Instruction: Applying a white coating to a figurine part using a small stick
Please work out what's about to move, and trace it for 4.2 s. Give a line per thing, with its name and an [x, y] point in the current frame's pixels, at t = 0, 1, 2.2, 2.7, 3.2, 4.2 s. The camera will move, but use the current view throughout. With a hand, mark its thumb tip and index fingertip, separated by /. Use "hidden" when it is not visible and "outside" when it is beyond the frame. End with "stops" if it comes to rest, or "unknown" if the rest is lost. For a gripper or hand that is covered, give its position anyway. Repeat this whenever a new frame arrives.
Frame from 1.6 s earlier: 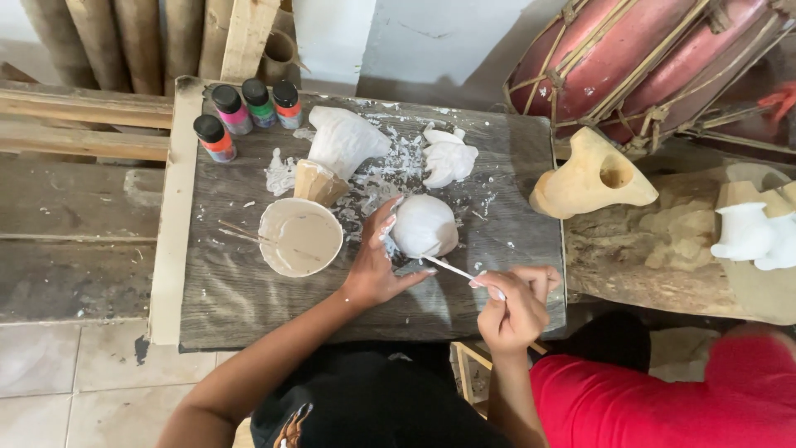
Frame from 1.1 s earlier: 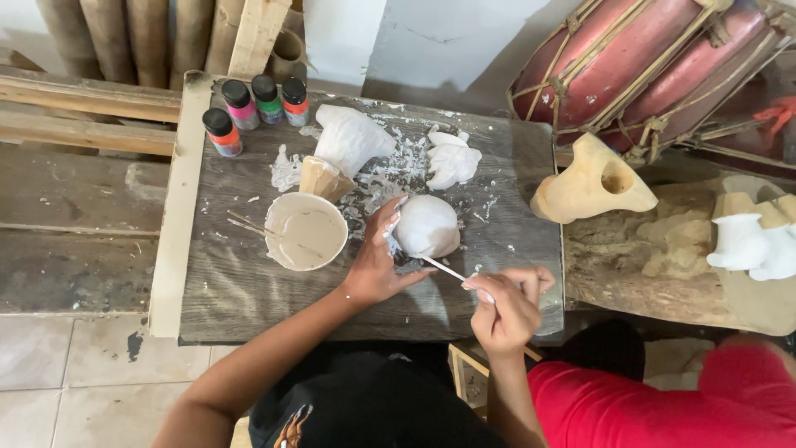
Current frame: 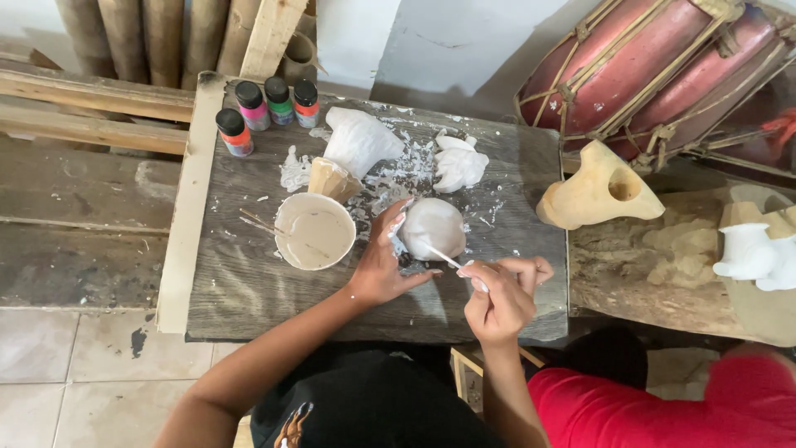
thin white-coated stick: [453, 263] [414, 221] [443, 212] [479, 216] [478, 205] [467, 217]
left hand: [440, 272]/[405, 215] [432, 270]/[398, 208] [432, 279]/[391, 198] stops
right hand: [480, 269]/[461, 271] [474, 228]/[450, 223] [483, 201]/[469, 202] [514, 208]/[502, 214] [513, 200]/[500, 209] [499, 209]/[488, 215]

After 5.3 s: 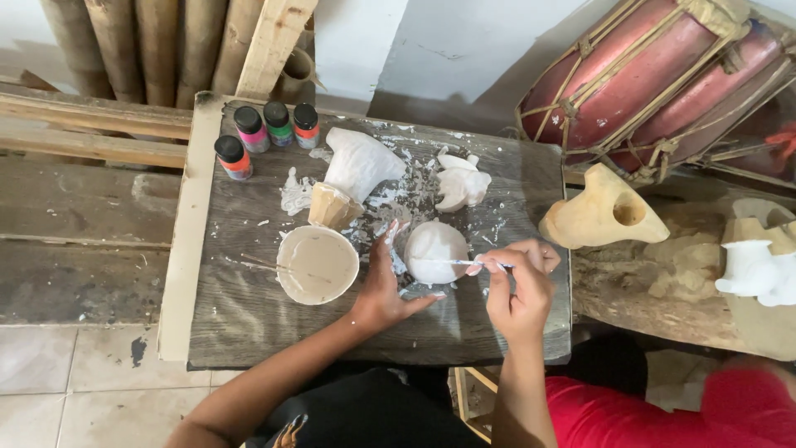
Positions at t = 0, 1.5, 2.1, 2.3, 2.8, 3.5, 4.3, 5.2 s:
thin white-coated stick: [460, 263] [485, 260] [473, 253] [476, 241] [507, 248] [533, 288] [512, 257] [508, 262]
left hand: [439, 302]/[395, 220] [440, 303]/[392, 227] [441, 303]/[393, 219] [440, 303]/[393, 223] [440, 303]/[393, 222] [437, 296]/[390, 223] [434, 291]/[379, 226] [420, 277]/[360, 221]
right hand: [492, 255]/[482, 262] [516, 247]/[502, 260] [503, 239]/[491, 255] [508, 227]/[494, 239] [544, 240]/[527, 251] [577, 295]/[555, 301] [546, 291]/[534, 278] [542, 292]/[530, 281]

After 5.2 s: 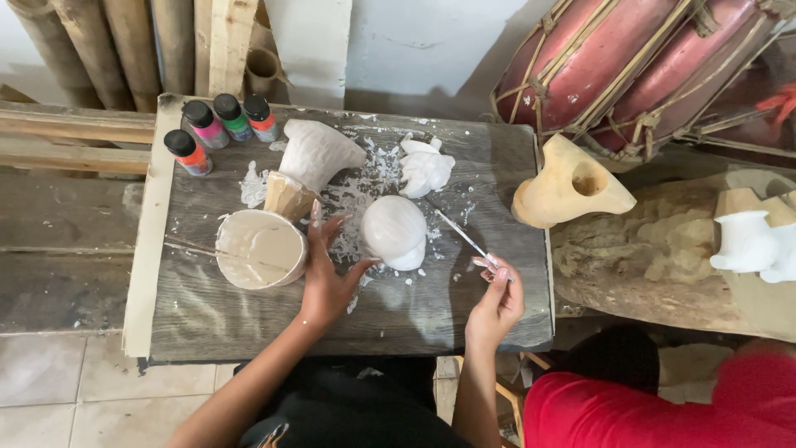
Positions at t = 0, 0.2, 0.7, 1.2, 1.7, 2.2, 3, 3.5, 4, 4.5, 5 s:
thin white-coated stick: [470, 241] [471, 243] [465, 251] [274, 242] [290, 232] [444, 252] [451, 243] [453, 247] [436, 230] [442, 249] [423, 227]
left hand: [378, 260]/[312, 205] [374, 262]/[321, 214] [374, 266]/[335, 217] [381, 275]/[341, 220] [383, 277]/[340, 222] [386, 289]/[339, 222] [384, 292]/[336, 228] [387, 285]/[334, 224] stops
right hand: [506, 270]/[493, 260] [512, 272]/[497, 262] [523, 282]/[503, 271] [271, 247]/[267, 244] [325, 212]/[305, 215] [499, 239]/[481, 242] [497, 228]/[479, 236] [498, 231]/[480, 238] [478, 209]/[462, 221] [483, 232]/[466, 242] [460, 207]/[446, 217]

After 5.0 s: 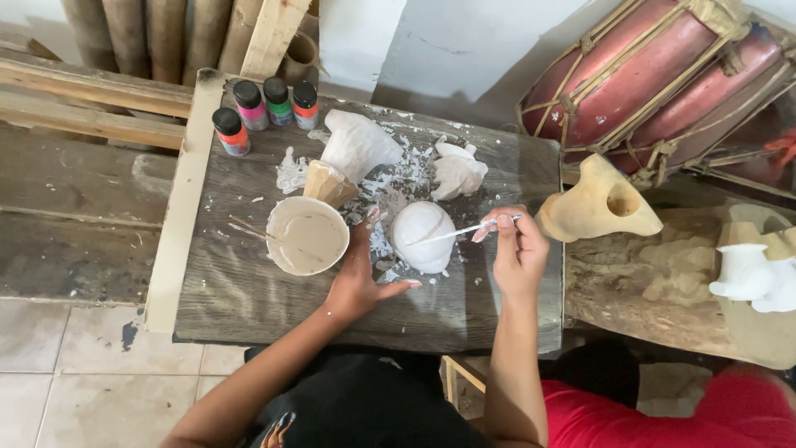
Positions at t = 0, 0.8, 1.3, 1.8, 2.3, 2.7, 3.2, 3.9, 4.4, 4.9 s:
thin white-coated stick: [468, 230] [460, 230] [465, 250] [463, 220] [482, 236] [478, 223] [472, 214] [478, 205] [335, 228] [359, 213]
left hand: [419, 286]/[375, 214] [418, 285]/[374, 214] [420, 287]/[375, 217] [420, 284]/[376, 215] [420, 284]/[375, 213] [421, 281]/[377, 215] [417, 283]/[374, 211] [419, 285]/[374, 213] [417, 282]/[374, 231] [420, 289]/[376, 217]
right hand: [507, 215]/[490, 223] [501, 214]/[483, 223] [506, 235]/[488, 243] [506, 199]/[488, 209] [526, 216]/[511, 224] [518, 199]/[504, 209] [515, 193]/[502, 203] [523, 181]/[511, 191] [337, 227]/[331, 230] [392, 198]/[374, 206]

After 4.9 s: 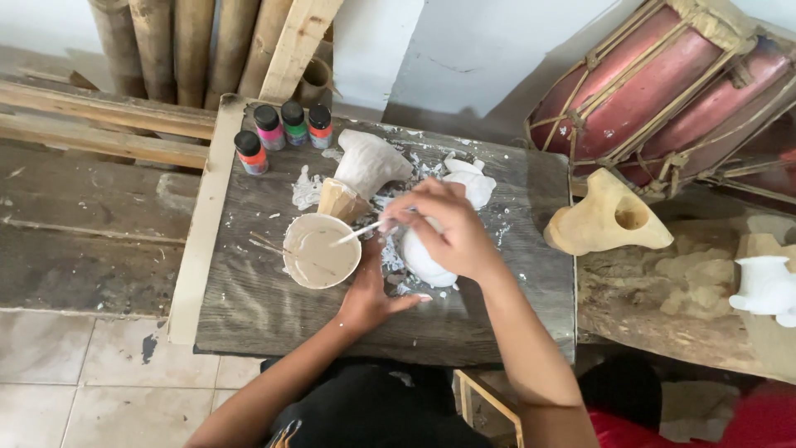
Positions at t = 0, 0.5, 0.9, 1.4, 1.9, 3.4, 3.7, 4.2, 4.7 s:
thin white-coated stick: [368, 228] [500, 244] [485, 224] [496, 239] [472, 205] [479, 218] [484, 251] [489, 249] [490, 257]
right hand: [399, 213]/[382, 221] [553, 229]/[538, 234] [531, 206]/[519, 212] [536, 220]/[524, 228] [511, 179]/[499, 187] [521, 195]/[509, 205] [529, 230]/[518, 239] [534, 230]/[518, 238] [533, 238]/[520, 247]

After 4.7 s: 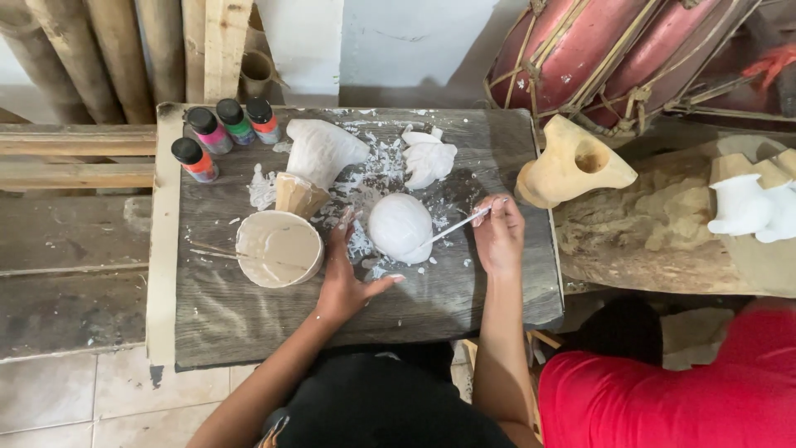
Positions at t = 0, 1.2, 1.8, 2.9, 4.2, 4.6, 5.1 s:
thin white-coated stick: [460, 224] [453, 260] [442, 268] [433, 271] [473, 264] [488, 238] [499, 210]
left hand: [403, 279]/[348, 217] [404, 283]/[350, 217] [405, 274]/[356, 222] [404, 276]/[356, 222] [407, 272]/[356, 219] [405, 277]/[356, 217] [404, 267]/[374, 228]
right hand: [499, 198]/[488, 208] [496, 256]/[474, 259] [473, 265]/[455, 269] [465, 275]/[446, 276] [506, 264]/[487, 267] [532, 244]/[508, 248] [532, 223]/[521, 215]

